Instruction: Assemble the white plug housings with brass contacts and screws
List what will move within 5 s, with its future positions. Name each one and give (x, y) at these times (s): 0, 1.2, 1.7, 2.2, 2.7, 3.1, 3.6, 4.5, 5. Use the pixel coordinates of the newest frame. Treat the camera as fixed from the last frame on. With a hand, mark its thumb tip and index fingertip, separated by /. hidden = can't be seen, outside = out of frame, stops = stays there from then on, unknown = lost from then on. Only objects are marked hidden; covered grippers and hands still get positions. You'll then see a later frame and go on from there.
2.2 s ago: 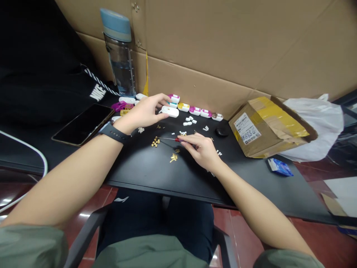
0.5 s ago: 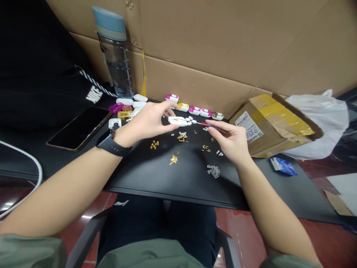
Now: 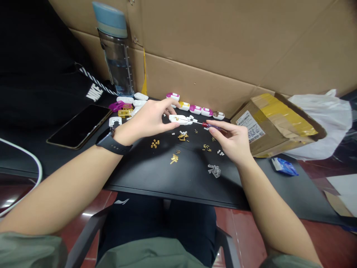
right hand: (208, 128)/(206, 122) (213, 125)/(209, 121) (212, 125)/(209, 122) (212, 125)/(208, 122) (212, 125)/(208, 123) (211, 125)/(208, 123) (212, 125)/(208, 122) (213, 125)/(209, 122) (215, 124)/(211, 122)

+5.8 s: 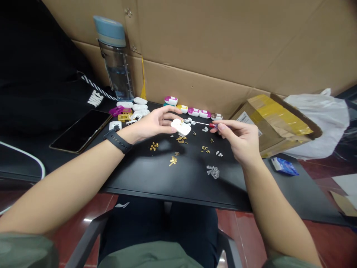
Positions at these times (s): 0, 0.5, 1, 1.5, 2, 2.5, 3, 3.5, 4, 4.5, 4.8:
white plug housing: (181, 127) (180, 127) (178, 126) (178, 123) (174, 125) (179, 127) (179, 123) stops
left hand: (178, 133)/(181, 114) (178, 129)/(185, 112) (177, 122)/(184, 114) (180, 117)/(185, 112) (181, 136)/(183, 118) (181, 134)/(184, 123) (179, 130)/(182, 112) (180, 131)/(183, 113) (178, 130)/(179, 118) (179, 129)/(179, 121) (180, 130)/(181, 118)

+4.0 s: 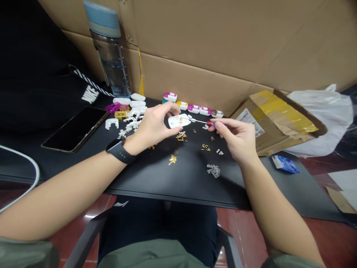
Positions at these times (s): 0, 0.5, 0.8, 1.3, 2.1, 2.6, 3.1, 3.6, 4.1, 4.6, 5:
white plug housing: (179, 121) (179, 121) (180, 121) (177, 133) (171, 144) (170, 146) (169, 148) (169, 149) (169, 149) (168, 149) (169, 141)
red and purple handled screwdriver: (208, 123) (207, 123) (208, 123) (212, 125) (202, 136) (201, 136) (201, 137) (200, 137) (200, 139) (200, 140) (207, 132)
left hand: (178, 127)/(179, 115) (178, 126)/(178, 118) (180, 128)/(180, 115) (177, 141)/(184, 122) (167, 150)/(175, 142) (165, 151)/(176, 143) (164, 154)/(177, 146) (164, 154)/(175, 146) (164, 155)/(176, 146) (163, 155)/(175, 146) (166, 147)/(174, 138)
right hand: (214, 122)/(210, 121) (214, 122)/(209, 121) (215, 122)/(211, 120) (217, 123)/(213, 121) (205, 133)/(202, 132) (206, 134)/(202, 132) (205, 136)/(202, 134) (205, 137)/(201, 134) (205, 138)/(201, 135) (204, 139)/(200, 136) (212, 131)/(210, 126)

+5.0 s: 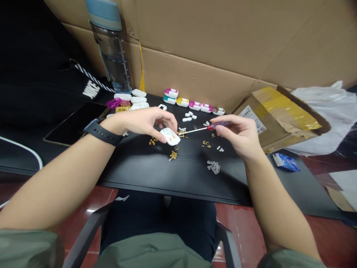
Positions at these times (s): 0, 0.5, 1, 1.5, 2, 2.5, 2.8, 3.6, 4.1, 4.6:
white plug housing: (170, 136) (194, 162) (200, 176) (201, 172) (200, 172) (192, 162) (192, 156) stops
red and purple handled screwdriver: (208, 128) (230, 112) (205, 127) (204, 129) (204, 128) (208, 128) (217, 127) (211, 140) stops
left hand: (167, 142)/(175, 134) (193, 168)/(199, 159) (192, 192)/(205, 179) (189, 172)/(200, 173) (187, 173)/(194, 174) (185, 166)/(186, 165) (188, 160)/(189, 144) (190, 166)/(193, 150) stops
right hand: (213, 127)/(211, 122) (236, 108)/(235, 108) (208, 122)/(207, 126) (206, 123)/(206, 126) (206, 123)/(206, 127) (211, 122)/(211, 126) (219, 119)/(220, 124) (212, 132)/(212, 134) stops

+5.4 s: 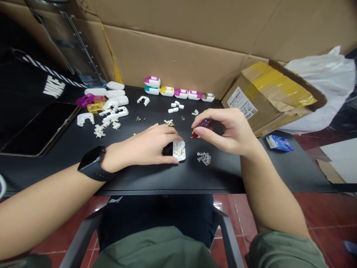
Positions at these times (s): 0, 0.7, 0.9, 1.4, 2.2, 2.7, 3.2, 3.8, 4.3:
right hand: (193, 133)/(194, 131) (194, 137)/(184, 121) (190, 136)/(183, 122) (191, 131)/(187, 117) (193, 132)/(194, 126) (188, 133)/(207, 128) (194, 128)/(199, 126) (192, 127)/(200, 122) (193, 112)/(207, 117)

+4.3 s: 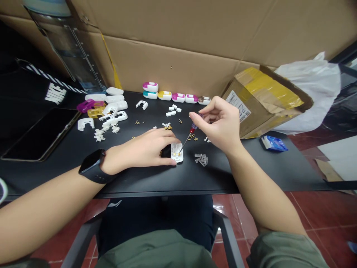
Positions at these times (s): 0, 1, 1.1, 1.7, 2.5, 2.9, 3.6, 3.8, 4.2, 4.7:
red and purple handled screwdriver: (192, 130) (203, 121) (204, 121) (202, 121) (203, 120) (198, 125) (195, 127) (195, 127) (194, 127) (190, 132)
left hand: (176, 162)/(180, 145) (177, 154)/(177, 140) (175, 151)/(176, 141) (173, 151)/(179, 142) (178, 158)/(180, 140) (178, 162)/(181, 138) (179, 161)/(182, 141) stops
right hand: (189, 116)/(202, 119) (201, 103)/(213, 110) (200, 103)/(213, 111) (200, 104)/(212, 111) (203, 100)/(213, 106) (198, 105)/(208, 110) (194, 108)/(202, 110) (194, 108)/(203, 112) (193, 109)/(200, 109) (188, 122)/(195, 121)

